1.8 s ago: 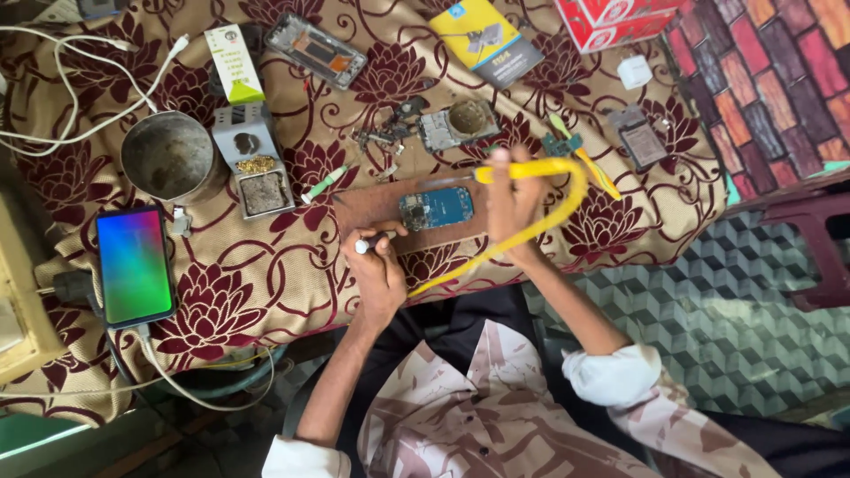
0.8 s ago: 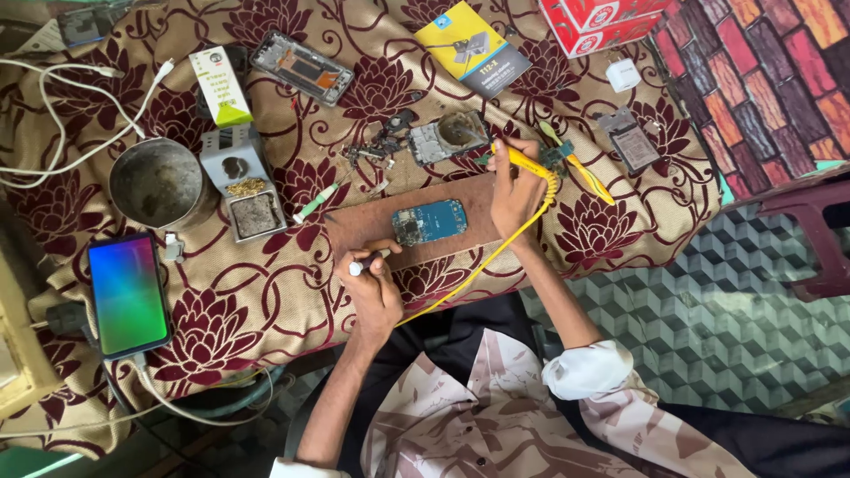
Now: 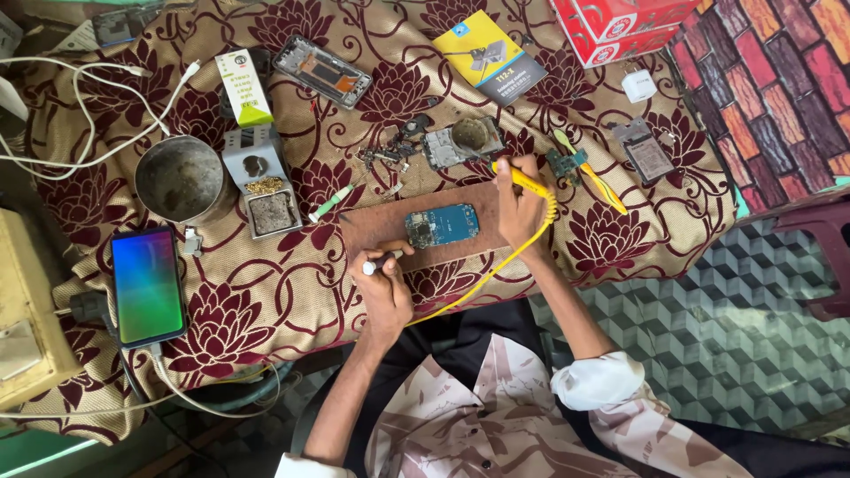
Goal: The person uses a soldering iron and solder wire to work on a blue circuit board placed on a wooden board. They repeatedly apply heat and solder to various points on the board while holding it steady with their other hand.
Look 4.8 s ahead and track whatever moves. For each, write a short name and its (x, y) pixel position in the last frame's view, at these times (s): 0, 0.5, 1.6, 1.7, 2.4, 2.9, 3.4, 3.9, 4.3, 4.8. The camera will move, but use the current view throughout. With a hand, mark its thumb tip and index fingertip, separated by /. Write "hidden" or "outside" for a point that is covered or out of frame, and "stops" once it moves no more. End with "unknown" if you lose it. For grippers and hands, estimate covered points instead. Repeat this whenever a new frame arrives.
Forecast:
yellow soldering iron: (510, 173) (515, 160) (543, 248) (547, 261) (566, 261) (570, 267) (555, 273) (553, 275) (569, 272) (548, 273)
blue circuit board: (442, 224) (442, 224) (442, 224) (440, 226) (450, 235) (428, 236) (426, 236) (440, 230) (438, 226) (427, 212)
small screwdriver with white cap: (379, 263) (380, 264) (366, 238) (363, 231) (391, 250) (414, 221) (365, 274) (377, 251) (429, 263) (372, 257)
left hand: (390, 258)/(384, 258) (392, 256)/(386, 259) (367, 235)/(374, 234) (366, 227)/(371, 226) (395, 247)/(401, 247) (402, 236)/(417, 218) (372, 275)/(372, 270) (390, 249)/(388, 251) (428, 267)/(431, 258) (384, 251)/(379, 251)
right hand: (502, 165)/(502, 174) (505, 154)/(504, 155) (560, 243)/(540, 239) (563, 258)/(545, 253) (589, 261)/(566, 251) (595, 269)/(572, 258) (580, 284)/(556, 264) (569, 286)/(555, 264) (587, 283)/(571, 263) (557, 282)/(551, 263)

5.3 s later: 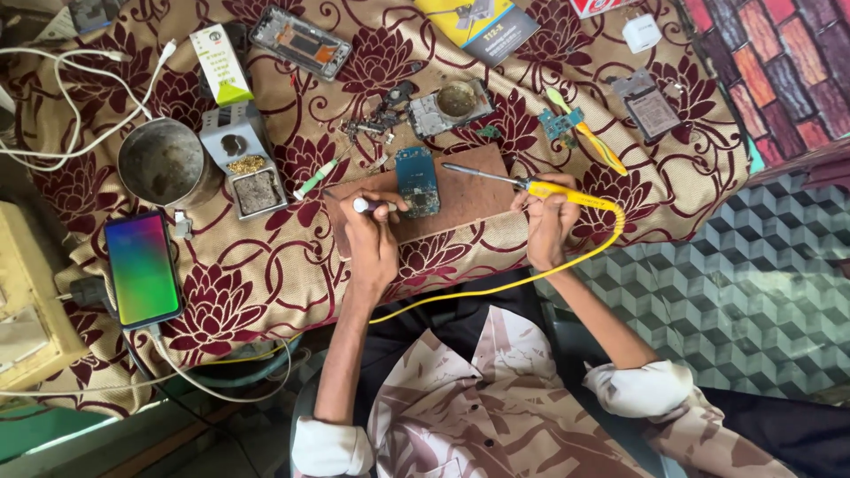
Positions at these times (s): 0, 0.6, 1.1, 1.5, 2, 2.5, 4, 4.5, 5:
yellow soldering iron: (539, 190) (539, 203) (535, 196) (536, 186) (532, 192) (528, 192) (525, 198) (512, 220) (498, 212)
small screwdriver with white cap: (371, 204) (373, 222) (374, 228) (378, 224) (380, 224) (380, 222) (390, 220) stops
left hand: (376, 202)/(375, 199) (379, 224)/(374, 218) (383, 224)/(379, 222) (390, 223)/(382, 211) (392, 220)/(386, 214) (392, 219)/(384, 212) (401, 218)/(392, 212) stops
right hand: (559, 192)/(539, 181) (557, 185)/(541, 199) (550, 186)/(540, 189) (558, 169)/(545, 179) (552, 173)/(538, 184) (539, 177)/(527, 189) (541, 180)/(527, 198) (503, 204)/(505, 213) (476, 207)/(487, 212)

